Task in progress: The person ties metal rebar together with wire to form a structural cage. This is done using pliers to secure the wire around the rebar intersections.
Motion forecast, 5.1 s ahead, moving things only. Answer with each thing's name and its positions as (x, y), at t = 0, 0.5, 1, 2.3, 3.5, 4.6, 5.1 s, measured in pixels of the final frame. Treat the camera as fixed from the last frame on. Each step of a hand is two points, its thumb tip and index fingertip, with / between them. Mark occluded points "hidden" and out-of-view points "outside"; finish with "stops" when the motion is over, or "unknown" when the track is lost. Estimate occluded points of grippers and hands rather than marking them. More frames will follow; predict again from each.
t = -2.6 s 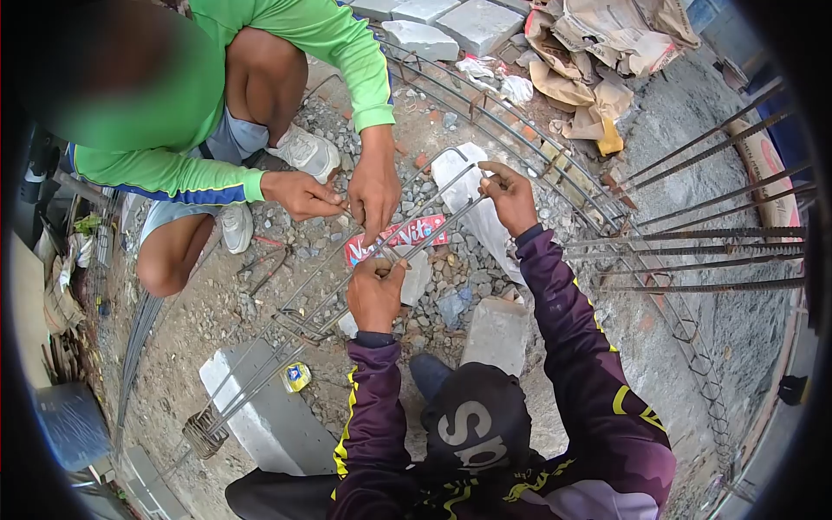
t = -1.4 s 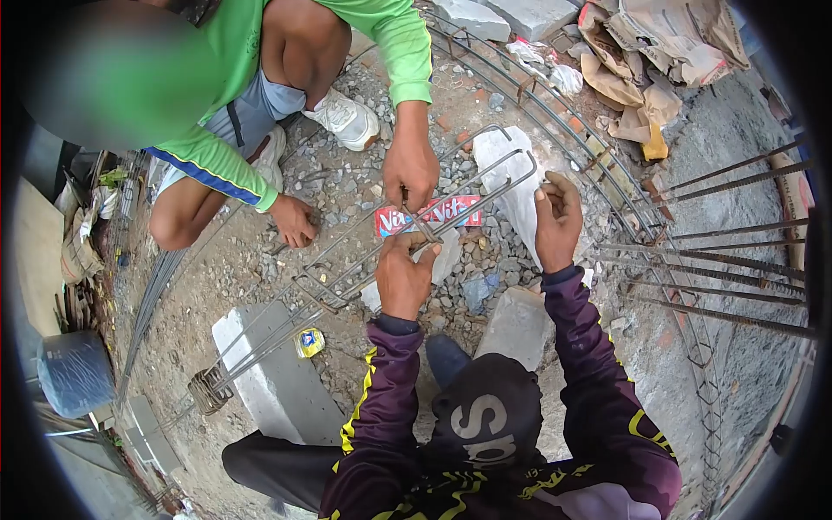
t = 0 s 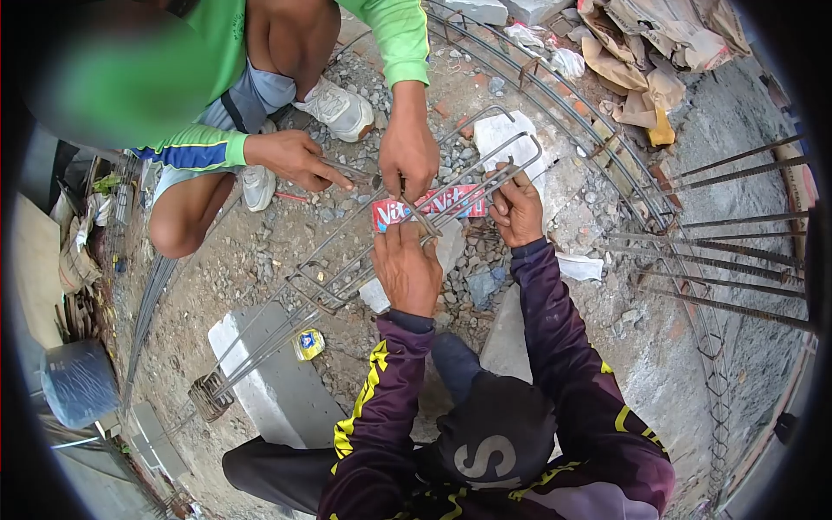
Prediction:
bundle of tie wire: hidden hidden hidden hidden (449, 279) (443, 305) (442, 269)
right hand: (506, 178)/(500, 165) (508, 186)/(502, 174) (432, 231)/(437, 232) (497, 253)/(458, 260) (451, 279)/(442, 268) (447, 309)/(434, 296) (444, 277)/(437, 268)

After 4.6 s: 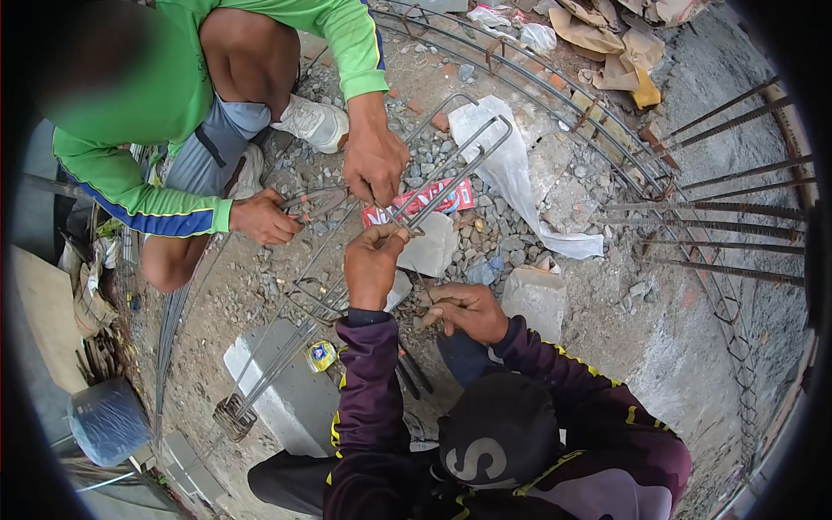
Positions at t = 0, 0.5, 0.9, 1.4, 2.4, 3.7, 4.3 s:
rebar cage: (335, 276) (336, 275) (332, 277) (336, 277) (326, 298) (315, 307) (331, 300)
bundle of tie wire: (433, 304) (431, 267) (426, 263) (422, 249) (416, 251) (413, 255) (416, 246)
left hand: (401, 234)/(399, 232) (404, 235)/(400, 232) (405, 235)/(394, 228) (408, 239)/(395, 232) (405, 242)/(401, 237) (419, 263)/(407, 250) (427, 255)/(414, 252)
right hand: (437, 308)/(423, 297) (434, 276)/(426, 267) (432, 271)/(426, 262) (424, 255)/(425, 252) (423, 260)/(415, 237) (422, 261)/(415, 248) (437, 244)/(424, 244)

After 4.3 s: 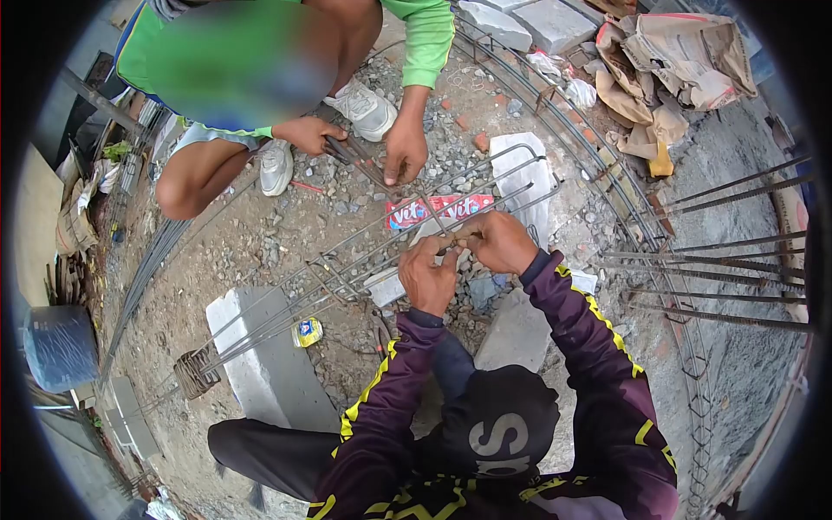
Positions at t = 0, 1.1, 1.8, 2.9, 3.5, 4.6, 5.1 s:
rebar cage: (358, 269) (391, 250) (384, 254) (382, 262) (379, 255) (348, 270) (344, 279)
bundle of tie wire: (452, 239) hidden hidden (494, 237) (473, 240) (452, 265) (444, 264)
left hand: (458, 250)/(447, 244) (457, 245)/(456, 232) (457, 248)/(456, 238) (458, 248)/(458, 240) (461, 246)/(456, 227) (440, 260)/(452, 248) (443, 267)/(449, 251)
right hand: (470, 242)/(458, 240) (490, 224)/(488, 219) (497, 210)/(482, 204) (533, 238)/(544, 207) (473, 243)/(465, 238) (460, 278)/(457, 268) (456, 271)/(445, 262)

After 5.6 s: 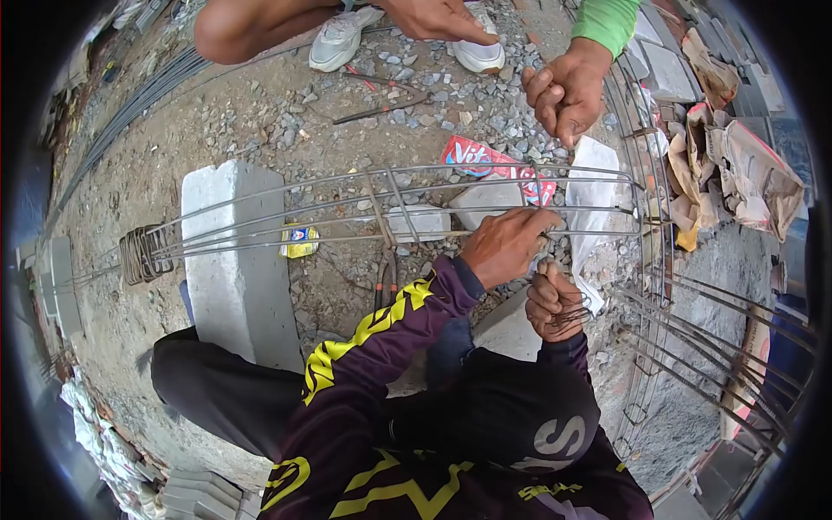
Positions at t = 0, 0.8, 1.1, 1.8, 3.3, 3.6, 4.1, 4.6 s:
rebar cage: (397, 208) (365, 214) (422, 203) (429, 201) (365, 196) stops
pliers with orange and black handles: (386, 279) (387, 285) (491, 322) (573, 327) (617, 239) (584, 231) (570, 228) (562, 269)
bundle of tie wire: (568, 317) (564, 292) (564, 292) (564, 292) (564, 292) (564, 292) (564, 292) (564, 233)
left hand: (538, 241)/(553, 219) (551, 218)/(528, 226) (550, 216)/(529, 221) (527, 225)/(529, 218) (521, 211)/(530, 202) (516, 212)/(534, 203) (516, 212)/(531, 204) (524, 214)/(532, 207)
right hand: (555, 265)/(547, 271) (392, 295)/(404, 269) (464, 291)/(461, 286) (549, 344)/(550, 335) (651, 295)/(641, 262) (625, 258)/(627, 228) (616, 257)/(626, 243) (585, 318)/(587, 277)

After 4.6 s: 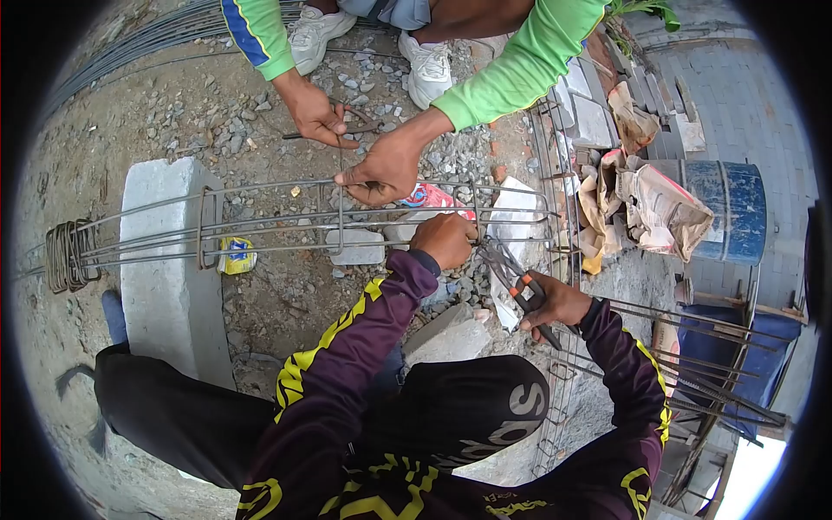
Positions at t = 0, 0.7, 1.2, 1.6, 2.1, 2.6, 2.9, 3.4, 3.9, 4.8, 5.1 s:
rebar cage: (312, 218) (329, 223) (341, 220) (330, 216) stops
pliers with orange and black handles: (520, 286) (510, 275) (503, 281) (491, 296) (486, 292) (497, 289) (497, 288) (509, 293) (514, 294) (511, 285) (516, 276)
bundle of tie wire: (501, 260) (519, 245) (532, 234) (467, 266) hidden hidden hidden hidden hidden hidden hidden
left hand: (467, 243)/(473, 237) (482, 237)/(464, 240) (494, 231)/(464, 241) (499, 256)/(492, 252) (483, 266)/(483, 266) (506, 257)/(507, 265) (511, 265)/(509, 272) (508, 249)/(527, 249) (512, 241)/(520, 238) (508, 245)/(522, 249) (513, 236)/(521, 255)
right hand: (524, 326)/(521, 295) (532, 296)/(536, 275) (521, 309)/(530, 295) (504, 313)/(490, 323) (506, 312)/(493, 325) (508, 333)/(521, 314) (507, 324)/(525, 306) (523, 328)/(522, 335) (527, 326)/(527, 337) (524, 327)/(523, 338) (527, 312)/(540, 309)

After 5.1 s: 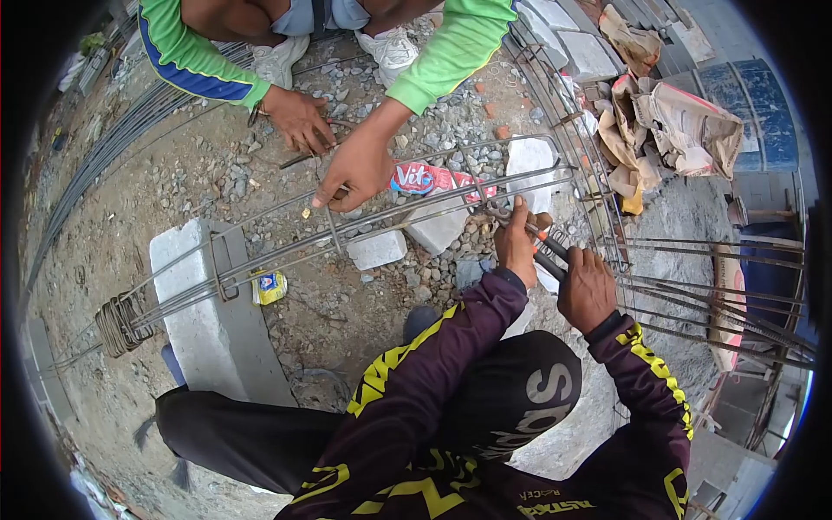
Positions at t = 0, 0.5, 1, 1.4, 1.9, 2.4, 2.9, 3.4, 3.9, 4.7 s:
pliers with orange and black handles: (536, 239) (521, 259) (508, 286) (467, 268) (433, 276) stops
bundle of tie wire: hidden hidden hidden hidden (396, 283) (349, 308) (349, 274) (349, 269) (354, 276) (346, 263)
left hand: (518, 198)/(535, 216) (515, 216)/(522, 228) (491, 255)/(503, 251) (418, 271)/(417, 254) (391, 272)/(399, 270) (342, 276)/(328, 259) (348, 259)/(324, 242) (345, 256)/(329, 244) (346, 255)/(333, 250) (338, 259)/(333, 254)
right hand: (554, 277)/(568, 270) (537, 293)/(549, 271) (526, 317)/(498, 315) (484, 299)/(485, 274) (411, 304)/(401, 289) (367, 299)/(357, 308) (351, 278)/(342, 282) (355, 278)/(346, 274) (373, 292)/(366, 284) (381, 284)/(379, 274)

